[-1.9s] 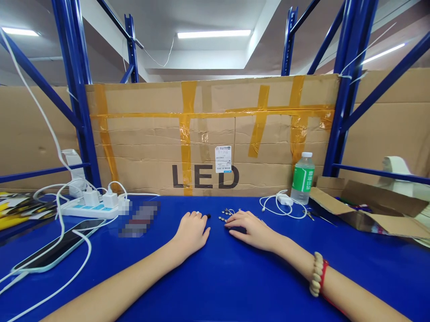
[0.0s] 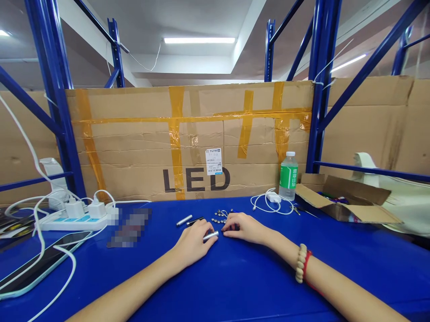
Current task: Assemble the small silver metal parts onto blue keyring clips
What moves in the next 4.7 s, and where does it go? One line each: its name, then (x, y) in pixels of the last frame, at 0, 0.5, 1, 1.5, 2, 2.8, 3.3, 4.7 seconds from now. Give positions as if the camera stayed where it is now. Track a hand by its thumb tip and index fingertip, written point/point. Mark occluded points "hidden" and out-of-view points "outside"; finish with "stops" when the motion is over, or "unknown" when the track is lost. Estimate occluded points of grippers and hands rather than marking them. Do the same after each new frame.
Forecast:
silver metal tube: (211, 236) (210, 237) (210, 237) (210, 237) (210, 238) (213, 224) (212, 225) (212, 227)
left hand: (215, 236)/(211, 237) (216, 234)/(206, 243) (216, 235)/(206, 243) (216, 235)/(206, 243) (217, 236)/(206, 243) (215, 228)/(213, 236) (213, 226)/(210, 234) (211, 231)/(213, 236)
right hand: (225, 233)/(223, 232) (224, 232)/(223, 230) (223, 231)/(225, 231) (222, 233)/(225, 231) (221, 234)/(225, 232) (218, 221)/(218, 222) (216, 225)/(215, 226) (218, 233)/(214, 232)

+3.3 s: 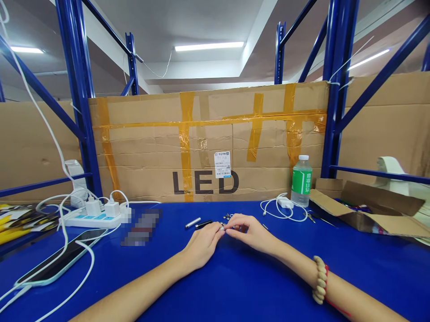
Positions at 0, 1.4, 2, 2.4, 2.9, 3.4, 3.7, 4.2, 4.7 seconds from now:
left hand: (222, 230)/(220, 238) (220, 234)/(223, 240) (213, 231)/(218, 234) (220, 234)/(218, 234) stops
right hand: (226, 229)/(225, 230) (228, 237)/(224, 236) (239, 221)/(244, 226) (234, 234)/(236, 231) (238, 231)/(240, 230) (240, 230)/(243, 229) (238, 231)/(243, 229) (243, 226)/(246, 228) (241, 227)/(243, 229)

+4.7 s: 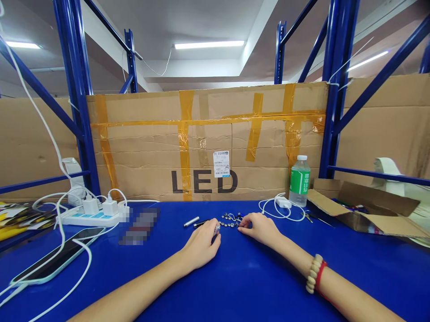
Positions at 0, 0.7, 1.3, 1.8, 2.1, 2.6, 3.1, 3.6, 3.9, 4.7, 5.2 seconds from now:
silver metal tube: (217, 228) (217, 226) (221, 230) (220, 230) (222, 233) (223, 235) (220, 233) (224, 227) (229, 229) (225, 223) (226, 226)
left hand: (218, 234)/(217, 235) (221, 229)/(216, 233) (223, 233)/(222, 236) (225, 232)/(228, 233) (226, 234)/(224, 237) (229, 239)/(226, 238) (223, 238)/(221, 235) (221, 225)/(222, 221) (223, 236)/(228, 231) (224, 239)/(226, 239) (220, 228)/(225, 224)
right hand: (239, 226)/(242, 228) (237, 223)/(237, 225) (224, 228)/(222, 229) (224, 226)/(223, 231) (225, 227)/(224, 237) (228, 232)/(226, 235) (229, 227)/(229, 232) (232, 230)/(233, 235) (234, 232)/(233, 235) (234, 236)/(240, 239) (233, 234)/(232, 226)

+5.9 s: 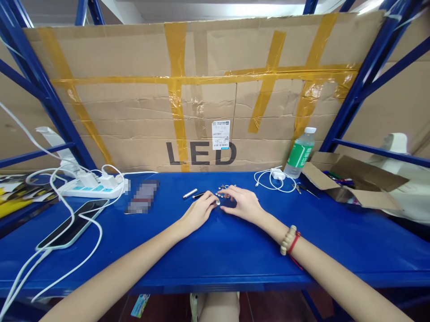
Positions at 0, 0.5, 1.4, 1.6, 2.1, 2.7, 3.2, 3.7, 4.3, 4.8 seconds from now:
silver metal tube: (217, 203) (218, 204) (223, 215) (223, 215) (219, 205) (223, 197) (221, 196) (222, 197) (223, 199) (223, 200)
left hand: (216, 204)/(219, 203) (221, 208)/(219, 205) (226, 220)/(222, 215) (226, 221)/(222, 216) (220, 204)/(216, 207) (224, 201)/(223, 200) (222, 200)/(222, 198) (223, 198)/(219, 200) (224, 202)/(221, 203) (224, 203)/(220, 205)
right hand: (222, 205)/(219, 193) (224, 205)/(221, 196) (218, 206)/(222, 202) (220, 207)/(221, 203) (220, 210)/(222, 209) (228, 191)/(227, 190) (224, 200)/(222, 198) (230, 200)/(227, 191) (228, 205)/(227, 202) (226, 209)/(228, 204)

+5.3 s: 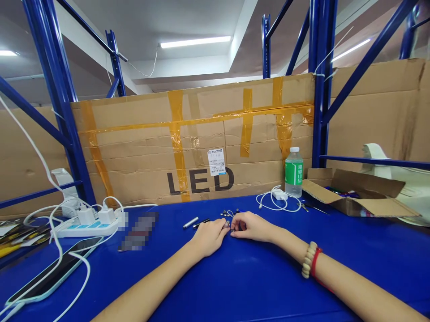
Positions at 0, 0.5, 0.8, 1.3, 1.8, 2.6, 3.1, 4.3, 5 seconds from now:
silver metal tube: (226, 224) (227, 226) (226, 225) (223, 219) (223, 219) (218, 219) (218, 217) (211, 213) (212, 213)
left hand: (227, 227)/(223, 231) (228, 229)/(225, 231) (228, 228)/(224, 230) (224, 221)/(224, 217) (225, 222)/(224, 217) (221, 218)/(219, 218) (223, 220)/(221, 219) (215, 213)/(214, 218) (216, 213)/(215, 216)
right hand: (230, 233)/(232, 229) (230, 236)/(233, 228) (231, 233)/(235, 227) (228, 218)/(232, 217) (235, 215)/(237, 211) (229, 223)/(227, 221) (230, 219)/(229, 217) (215, 222)/(212, 224) (217, 221)/(212, 225)

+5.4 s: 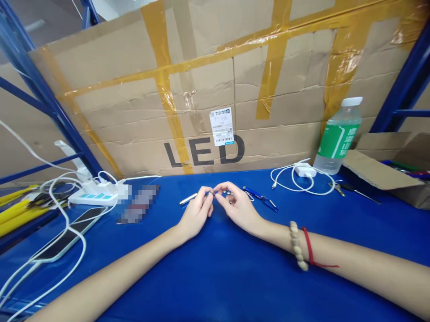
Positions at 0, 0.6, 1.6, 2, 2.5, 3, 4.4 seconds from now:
silver metal tube: (210, 192) (216, 199) hidden hidden hidden hidden hidden
left hand: (212, 194)/(214, 195) (220, 204)/(221, 203) (218, 205)/(213, 198) (207, 198)/(203, 195) (206, 201)/(203, 203) (210, 208)/(208, 208) (219, 217)/(209, 214)
right hand: (217, 193)/(214, 190) (220, 195)/(225, 187) (234, 197)/(231, 191) (238, 202)/(234, 193) (236, 203)/(233, 193) (224, 208)/(227, 193) unknown

